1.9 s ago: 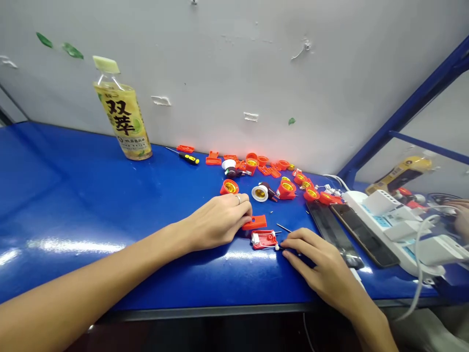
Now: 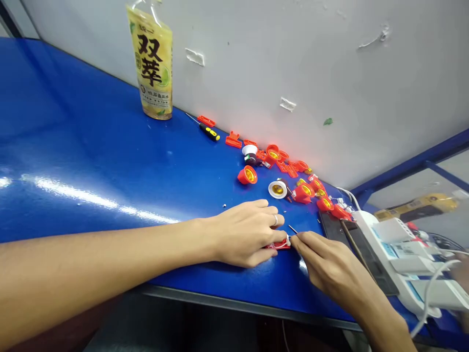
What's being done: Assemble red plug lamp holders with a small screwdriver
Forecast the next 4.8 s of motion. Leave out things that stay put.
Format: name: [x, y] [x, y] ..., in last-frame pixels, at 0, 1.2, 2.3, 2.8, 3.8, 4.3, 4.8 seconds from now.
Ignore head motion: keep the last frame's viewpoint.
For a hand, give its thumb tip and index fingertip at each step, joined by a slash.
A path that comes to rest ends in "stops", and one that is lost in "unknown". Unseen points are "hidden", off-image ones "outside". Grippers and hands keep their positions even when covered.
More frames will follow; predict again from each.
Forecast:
red plug cover with hole: hidden hidden [270, 206] [268, 212] [296, 240] [290, 244] [287, 245]
left hand: [276, 254]/[276, 244] [276, 258]/[273, 251] [266, 180]/[266, 190] [260, 205]/[253, 211] [290, 232]/[284, 237] [288, 237]/[281, 243] [285, 240]/[278, 244]
right hand: [313, 251]/[290, 250] [301, 254]/[294, 256] [326, 244]/[322, 239] [317, 247]/[315, 231] [291, 257]/[294, 233] [293, 254]/[289, 244] [290, 255]/[289, 246]

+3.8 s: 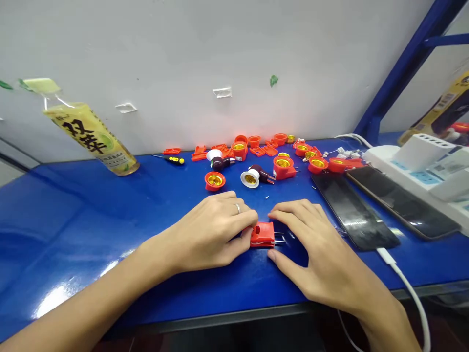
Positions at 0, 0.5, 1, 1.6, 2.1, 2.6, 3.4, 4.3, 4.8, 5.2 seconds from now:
red plug base with metal prongs: [263, 242] [265, 245] [265, 246] [262, 248] [255, 249] [255, 247] [255, 247] [261, 242] stops
red plug cover with hole: [262, 233] [263, 237] [263, 240] [260, 243] [254, 243] [254, 240] [254, 240] [260, 235] stops
screwdriver with red and purple handle: [304, 216] [304, 216] [304, 216] [315, 224] [306, 221] stops
left hand: [254, 227]/[255, 234] [256, 233]/[254, 241] [256, 236]/[254, 242] [251, 237]/[249, 242] [250, 249]/[254, 239] [242, 233]/[247, 212] [194, 227]/[199, 232] [256, 233]/[262, 241] [255, 233]/[265, 233] [254, 233]/[254, 239]
right hand: [275, 249]/[268, 223] [275, 245]/[268, 237] [273, 247]/[267, 239] [316, 228]/[309, 214] [315, 228]/[311, 225] [314, 226]/[310, 217] [321, 230]/[315, 221] [320, 221]/[314, 215] stops

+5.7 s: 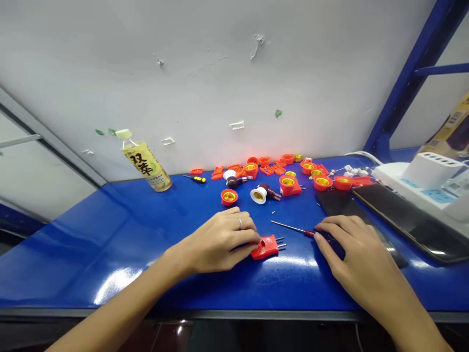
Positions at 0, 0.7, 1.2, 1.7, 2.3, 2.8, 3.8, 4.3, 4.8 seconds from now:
red lamp socket with brass thread: [229, 198] [229, 198] [230, 200] [253, 221] [249, 216] [253, 223] [255, 225] [259, 228] [259, 238]
left hand: [257, 243]/[260, 247] [231, 205]/[229, 183] [231, 206]/[234, 180] [249, 226]/[254, 209] [251, 227]/[251, 214] [258, 225]/[253, 207] [253, 223]/[258, 214] [255, 227]/[259, 221] [263, 235]/[260, 235]
right hand: [318, 233]/[315, 229] [317, 236]/[313, 231] [317, 238]/[314, 228] [314, 237]/[312, 228] [314, 239]/[313, 228] [311, 236]/[307, 229] [308, 250]/[302, 241] [313, 255]/[307, 247] [312, 256]/[307, 248]

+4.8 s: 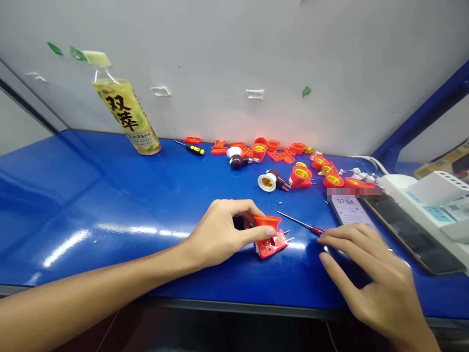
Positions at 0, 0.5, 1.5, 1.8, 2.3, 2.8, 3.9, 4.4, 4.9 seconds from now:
red lamp socket with brass thread: [267, 228] [271, 232] [269, 240] [270, 240] [271, 237] [271, 245] stops
screwdriver with red and purple handle: [316, 231] [316, 231] [316, 231] [316, 231] [314, 229] hidden [294, 225] [295, 228] [285, 225]
left hand: [278, 227]/[270, 226] [275, 243]/[268, 227] [260, 244]/[271, 227] [264, 250]/[275, 227] [267, 254]/[273, 223] [266, 259]/[270, 236] [265, 254]/[270, 240] [266, 251]/[263, 243] [266, 252]/[264, 245]
right hand: [325, 255]/[321, 246] [323, 251]/[320, 243] [323, 248]/[318, 241] [323, 246]/[319, 242] [330, 239]/[327, 230] unknown

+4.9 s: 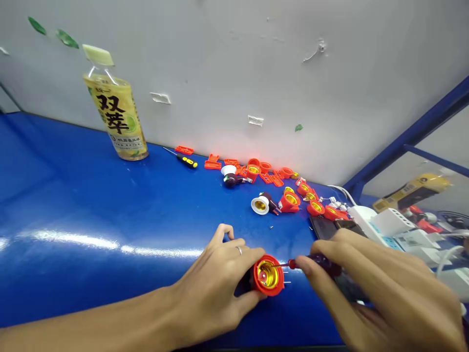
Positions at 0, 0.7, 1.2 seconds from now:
screwdriver with red and purple handle: [295, 264] [281, 250] [287, 261]
right hand: [304, 257]/[322, 279] [284, 238]/[277, 210] [302, 236]/[291, 224]

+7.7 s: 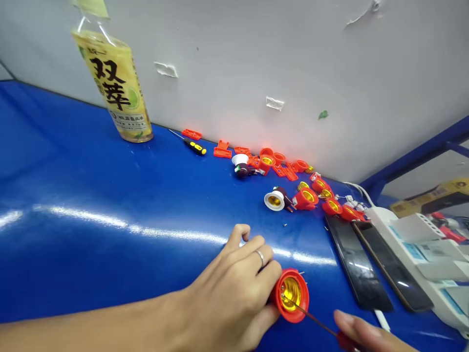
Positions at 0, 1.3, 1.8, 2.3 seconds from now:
left hand: [277, 293]/[274, 294] [267, 287]/[270, 292] [268, 285]/[273, 287] [271, 284]/[271, 293]

